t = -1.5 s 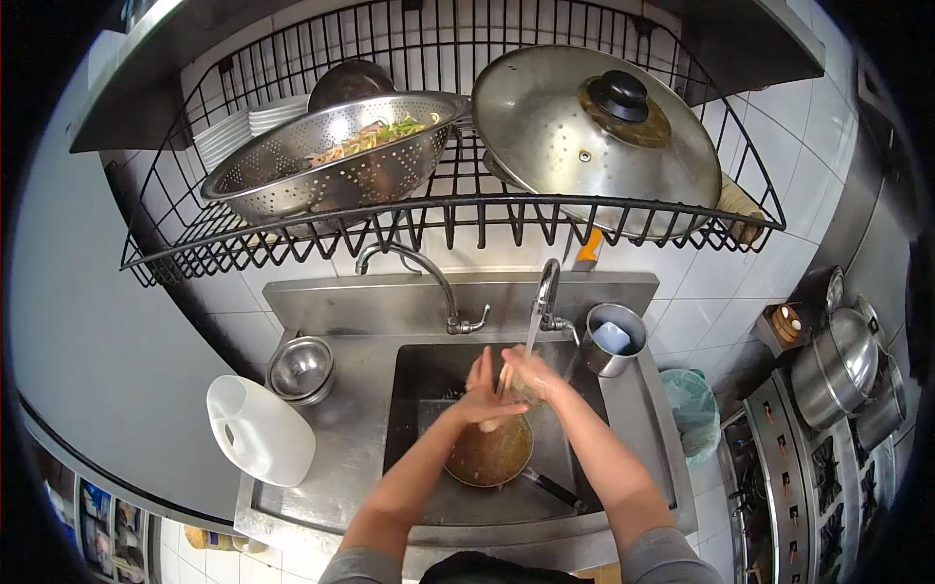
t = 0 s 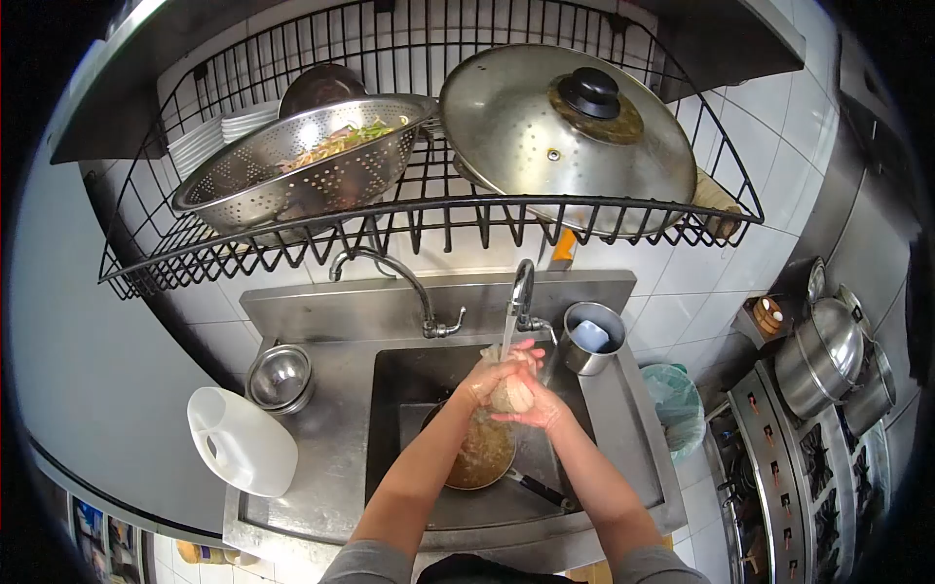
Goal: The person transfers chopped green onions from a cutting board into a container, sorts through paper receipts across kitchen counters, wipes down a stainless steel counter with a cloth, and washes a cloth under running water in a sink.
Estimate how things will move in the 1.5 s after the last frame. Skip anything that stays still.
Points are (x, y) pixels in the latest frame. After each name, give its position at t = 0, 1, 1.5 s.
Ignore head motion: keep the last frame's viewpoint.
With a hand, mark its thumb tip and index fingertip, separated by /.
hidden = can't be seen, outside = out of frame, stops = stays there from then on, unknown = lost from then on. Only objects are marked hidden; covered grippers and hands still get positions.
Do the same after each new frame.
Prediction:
left hand: (521, 356)/(530, 342) (477, 344)/(500, 342) (505, 354)/(509, 366)
right hand: (519, 371)/(502, 371) (482, 399)/(480, 404) (484, 405)/(490, 390)

